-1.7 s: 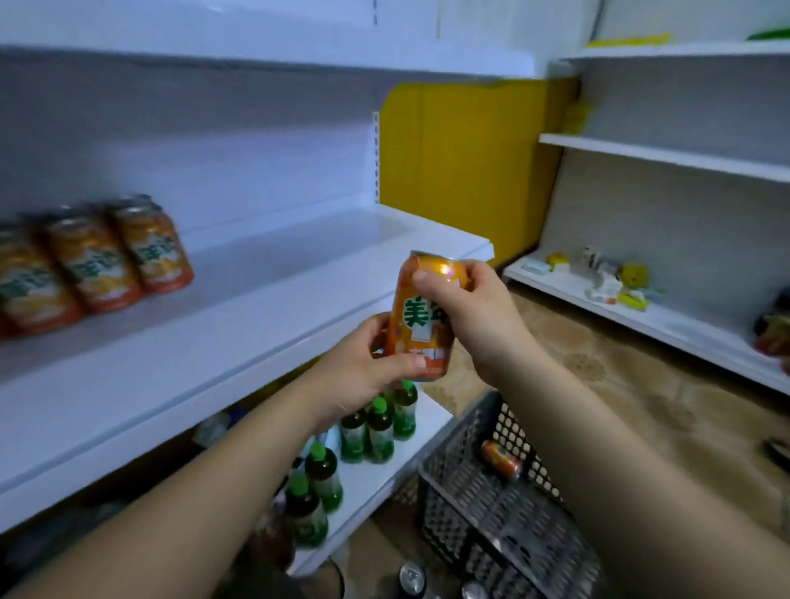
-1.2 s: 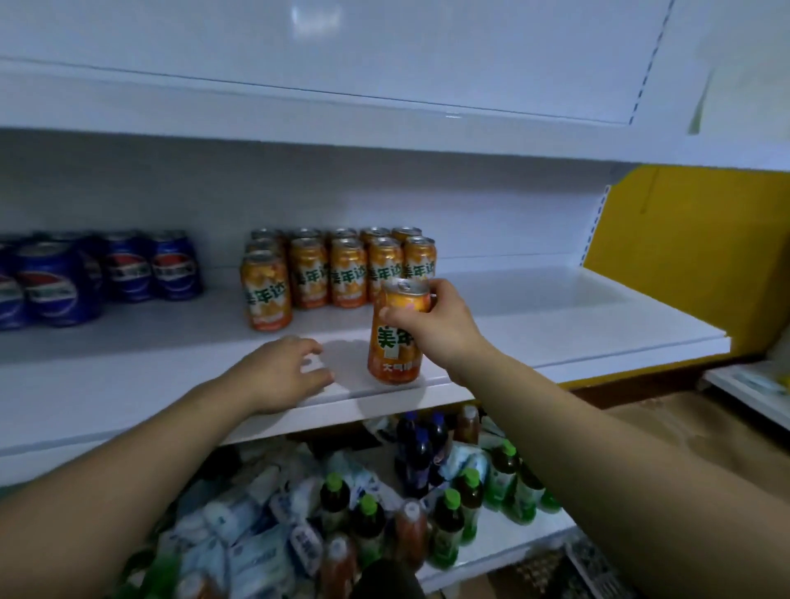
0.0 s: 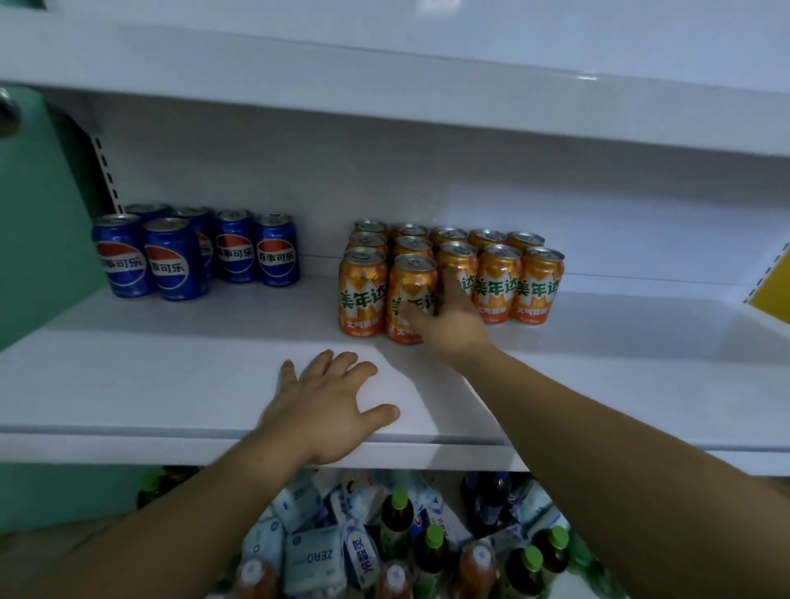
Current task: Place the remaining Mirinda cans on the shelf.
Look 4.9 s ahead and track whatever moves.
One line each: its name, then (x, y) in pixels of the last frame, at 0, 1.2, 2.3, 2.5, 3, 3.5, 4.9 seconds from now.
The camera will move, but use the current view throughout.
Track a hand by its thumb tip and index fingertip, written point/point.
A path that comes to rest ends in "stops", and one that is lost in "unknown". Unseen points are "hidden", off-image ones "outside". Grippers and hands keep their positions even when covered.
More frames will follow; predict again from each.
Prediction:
orange Mirinda can: outside outside outside outside outside outside (460, 310)
left hand: (395, 400)/(376, 356) outside outside outside outside outside (464, 321)/(460, 250)
right hand: (400, 299)/(430, 265) outside outside outside outside outside (506, 394)/(518, 371)

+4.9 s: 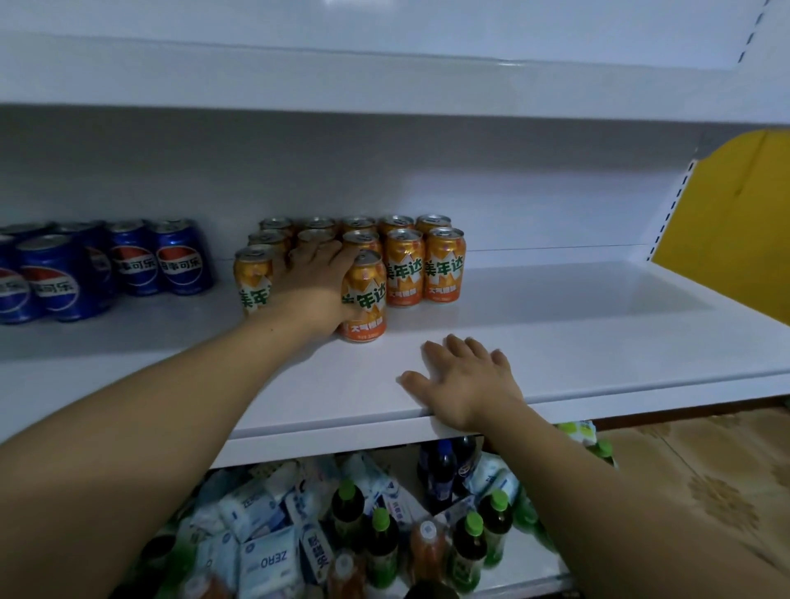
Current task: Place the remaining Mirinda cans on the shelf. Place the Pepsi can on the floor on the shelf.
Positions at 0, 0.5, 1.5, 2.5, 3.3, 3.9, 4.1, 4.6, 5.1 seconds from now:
blue Pepsi can: outside outside outside outside outside (469, 566) (206, 503) outside outside
left hand: (365, 306)/(354, 238) (365, 296)/(350, 238) (788, 595)/(766, 485) outside outside outside/(464, 531) (263, 566)/(275, 454) outside (10, 400)/(22, 359)
right hand: (405, 370)/(425, 348) (407, 370)/(425, 350) outside outside outside (466, 529)/(557, 476) (214, 450)/(336, 371) outside/(15, 297) (15, 320)/(78, 272)

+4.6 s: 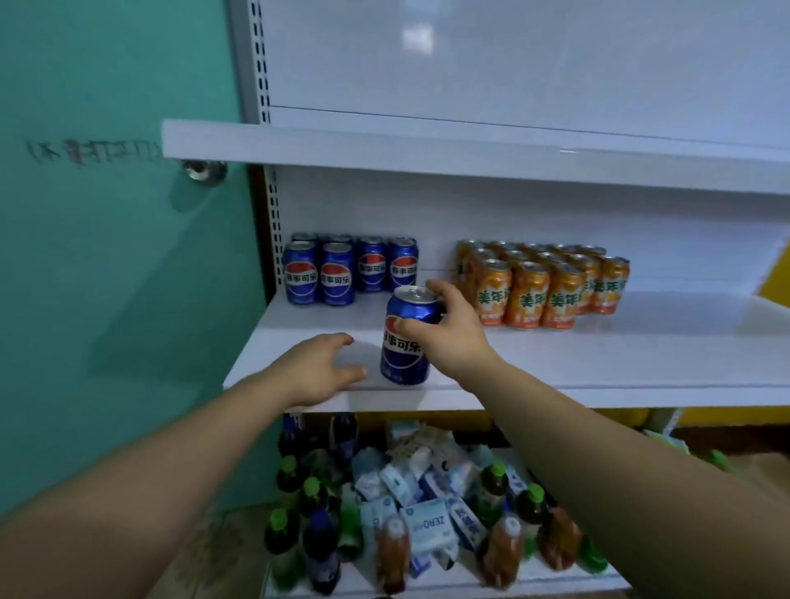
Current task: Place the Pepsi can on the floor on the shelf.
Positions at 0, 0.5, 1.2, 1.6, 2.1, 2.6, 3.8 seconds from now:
blue Pepsi can: (410, 335) (378, 305) (370, 278) (370, 274) stops
left hand: (369, 365)/(351, 333) (352, 352)/(332, 327) (351, 351)/(331, 326) (351, 350)/(330, 327) (485, 360)/(464, 330) outside outside
right hand: (393, 321)/(424, 280) (370, 297)/(390, 269) (369, 276)/(379, 255) (367, 274)/(388, 262) (536, 324)/(552, 305) outside outside

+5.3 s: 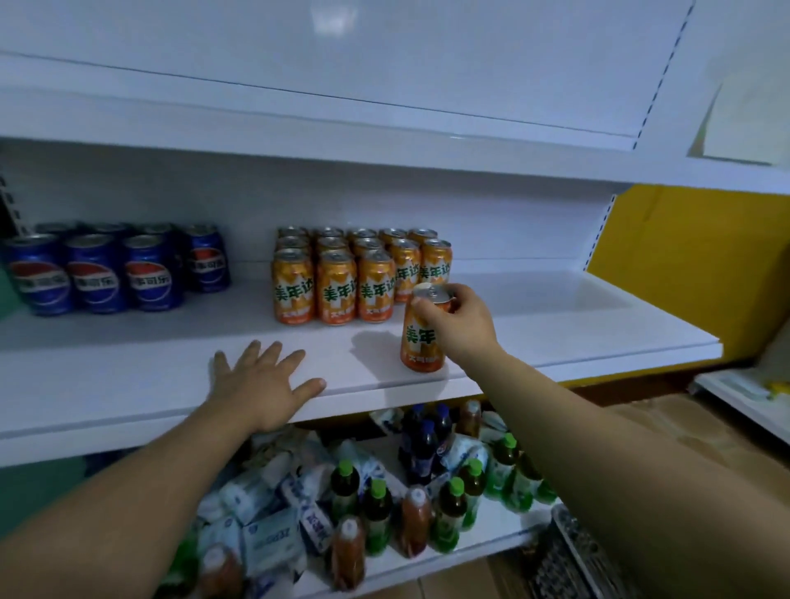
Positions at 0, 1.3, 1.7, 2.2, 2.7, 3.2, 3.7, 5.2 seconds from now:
orange Mirinda can: (426, 327) (410, 286) stops
blue Pepsi can: outside outside outside outside outside outside outside (171, 324)
left hand: (324, 376)/(303, 346) (325, 376)/(302, 343) (457, 416)/(444, 374) outside outside outside outside/(559, 581) (108, 386)/(96, 354)
right hand: (415, 296)/(440, 282) (408, 267)/(427, 258) (507, 353)/(533, 342) (622, 585)/(654, 584) outside outside outside/(606, 576) (156, 318)/(184, 273)

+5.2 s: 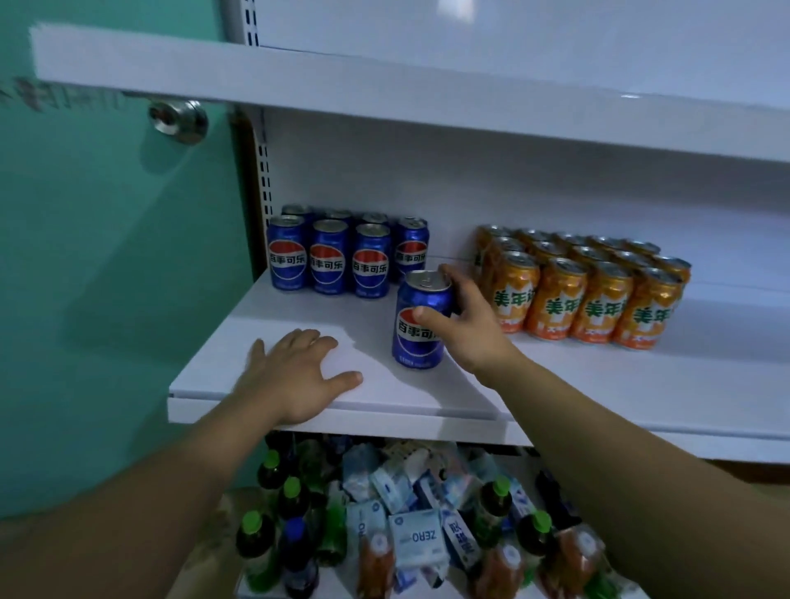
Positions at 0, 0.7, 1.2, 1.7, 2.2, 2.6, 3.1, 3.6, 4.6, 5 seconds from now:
blue Pepsi can: (422, 319) (412, 265) (414, 258) stops
blue Pepsi can: outside outside outside outside outside outside outside outside outside (605, 375)
left hand: (359, 368)/(336, 333) (360, 364)/(336, 330) (356, 364)/(334, 331) (562, 422)/(528, 369) outside outside outside outside outside (538, 414)/(511, 352)
right hand: (416, 311)/(435, 268) (402, 259)/(417, 240) (423, 275)/(440, 258) (656, 357)/(671, 325) outside outside outside outside outside (586, 352)/(631, 306)

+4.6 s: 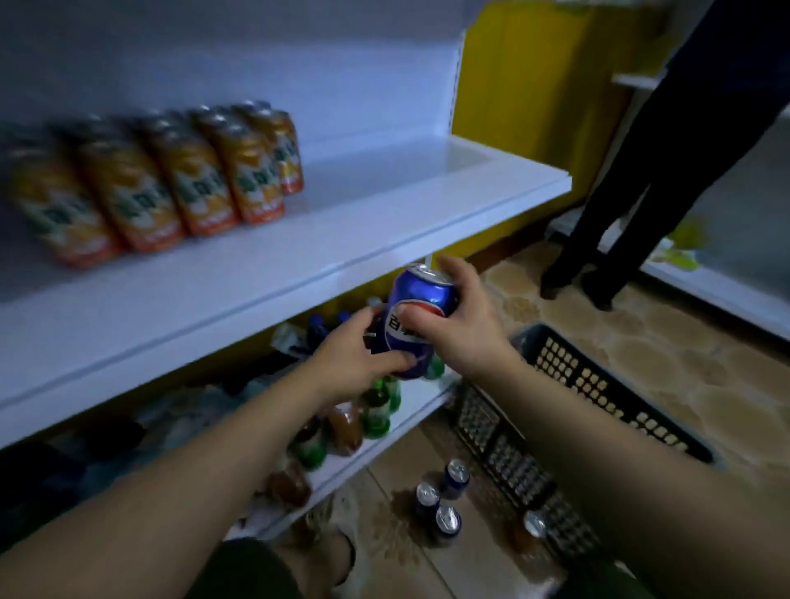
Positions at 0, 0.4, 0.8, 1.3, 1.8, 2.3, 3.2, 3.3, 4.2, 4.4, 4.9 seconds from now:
blue Pepsi can: (416, 319) (60, 282) outside outside outside outside outside outside hidden hidden hidden
left hand: (411, 360)/(399, 312) (48, 367)/(9, 298) outside outside outside outside outside outside (485, 509)/(467, 491) (470, 529)/(466, 501) (438, 523)/(432, 491)
right hand: (397, 310)/(431, 254) (8, 263)/(99, 173) outside outside outside outside outside outside (542, 427)/(564, 403) (543, 470)/(563, 454) (446, 510)/(458, 490)

